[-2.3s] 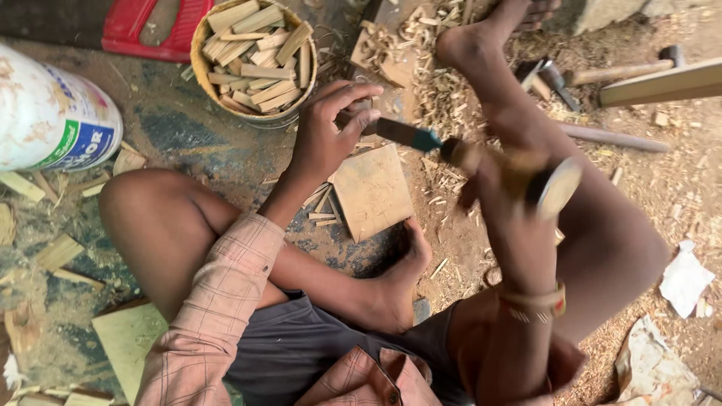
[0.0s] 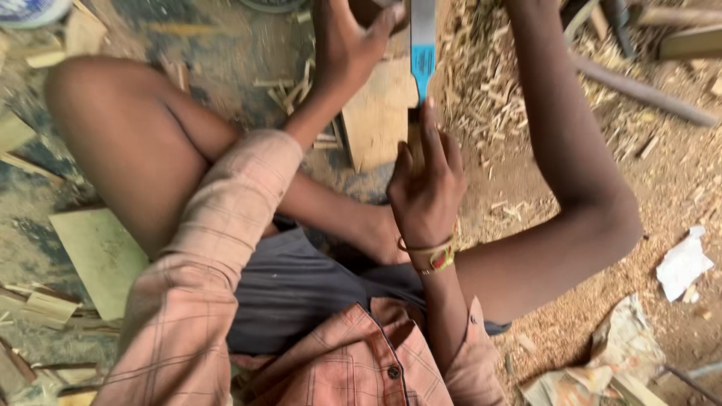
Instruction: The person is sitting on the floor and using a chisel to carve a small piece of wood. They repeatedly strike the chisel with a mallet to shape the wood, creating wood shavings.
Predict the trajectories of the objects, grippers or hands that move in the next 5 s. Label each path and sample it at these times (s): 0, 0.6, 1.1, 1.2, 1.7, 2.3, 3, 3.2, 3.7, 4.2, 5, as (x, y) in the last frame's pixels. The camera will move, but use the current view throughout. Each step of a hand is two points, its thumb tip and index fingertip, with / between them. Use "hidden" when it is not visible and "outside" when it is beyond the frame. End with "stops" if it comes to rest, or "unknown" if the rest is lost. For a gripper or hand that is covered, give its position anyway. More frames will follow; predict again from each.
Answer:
blue chisel with wooden handle: (423, 68) (412, 90) (404, 78) (407, 63) (435, 115) (408, 101) (404, 55) (429, 111) (414, 99) (408, 93) (439, 109)
right hand: (406, 146)/(431, 102) (407, 171)/(433, 121) (389, 147)/(417, 103) (388, 139)/(418, 94) (414, 179)/(450, 145) (402, 168)/(427, 131) (392, 130)/(421, 91) (413, 179)/(445, 143) (407, 169)/(434, 133) (398, 167)/(426, 123) (419, 172)/(454, 139)

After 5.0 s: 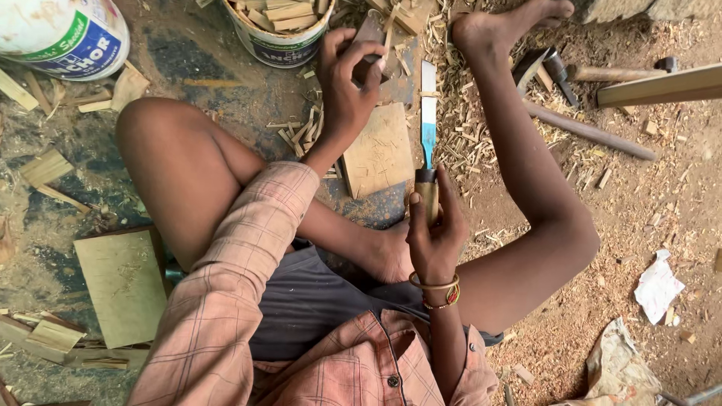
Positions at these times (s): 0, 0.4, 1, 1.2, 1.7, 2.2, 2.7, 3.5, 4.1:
blue chisel with wooden handle: (428, 139) (406, 129) (394, 113) (389, 88) (428, 149) (387, 160) (383, 157) (387, 157) (378, 145)
thin pale wooden wedge: (386, 47) (387, 38) (384, 39) (383, 39) (381, 41) (365, 75) (369, 120) hidden hidden
left hand: (377, 66)/(378, 53) (376, 60)/(374, 52) (376, 55)/(350, 43) (373, 55)/(351, 45) (378, 62)/(371, 45) (371, 77)/(368, 66) (346, 118)/(350, 105) (401, 275)/(417, 267) (394, 280)/(404, 279)
right hand: (414, 194)/(443, 164) (403, 187)/(425, 155) (388, 168)/(407, 136) (379, 151)/(402, 115) (415, 208)/(442, 176) (391, 208)/(406, 180) (387, 210)/(405, 183) (392, 208)/(409, 185) (383, 201)/(398, 180)

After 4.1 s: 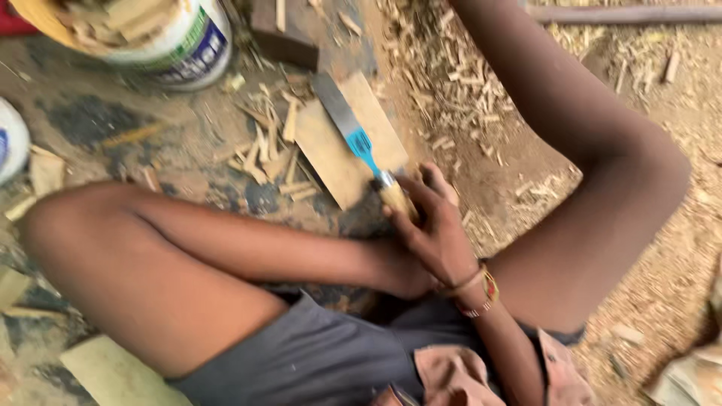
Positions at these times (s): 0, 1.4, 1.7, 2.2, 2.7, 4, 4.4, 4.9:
blue chisel with wooden handle: (360, 145) (357, 147) (356, 147) (356, 147) (357, 148) (345, 146) (345, 146) (333, 138)
left hand: (440, 275)/(450, 270) (445, 266)/(455, 256) (445, 263)/(461, 248) (447, 265)/(458, 252) (443, 264)/(459, 250) (443, 268)/(459, 249) (442, 271)/(457, 254) (443, 268)/(453, 254)
right hand: (390, 208)/(399, 174) (385, 213)/(393, 178) (385, 214)/(391, 178) (384, 213)/(392, 179) (386, 215)/(393, 182) (374, 216)/(383, 179) (374, 216)/(384, 179) (366, 210)/(376, 174)

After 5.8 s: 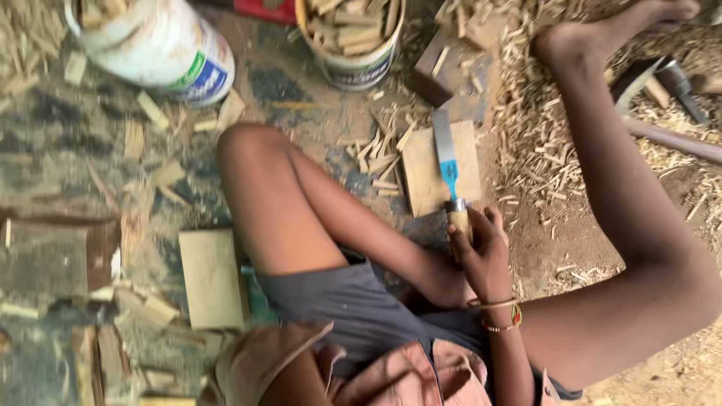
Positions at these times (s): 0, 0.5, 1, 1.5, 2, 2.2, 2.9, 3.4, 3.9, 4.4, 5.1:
blue chisel with wooden handle: (449, 175) (448, 176) (454, 175) (450, 173) (449, 172) (447, 172) (450, 172) (446, 172) (445, 171) (448, 173) (466, 148)
short pale wooden stick: hidden hidden hidden (361, 23) (454, 62) (401, 66) (488, 86) (448, 51) (454, 59) stops
left hand: (464, 178)/(480, 174) (332, 24)/(342, 12) (345, 40)/(341, 37) (346, 36)/(341, 29) (443, 79)/(439, 56) (407, 80)/(400, 69) (474, 97)/(467, 92) (434, 49)/(442, 25) (458, 76)/(453, 44) (451, 84)/(454, 52) (448, 76)/(441, 75)
right hand: (451, 231)/(465, 212) (451, 232)/(467, 213) (454, 231)/(469, 214) (452, 230)/(466, 209) (451, 228)/(464, 208) (449, 227)/(461, 208) (449, 229)/(462, 210) (446, 227)/(460, 207) (446, 228)/(460, 209) (444, 227)/(466, 204) (459, 211)/(484, 173)

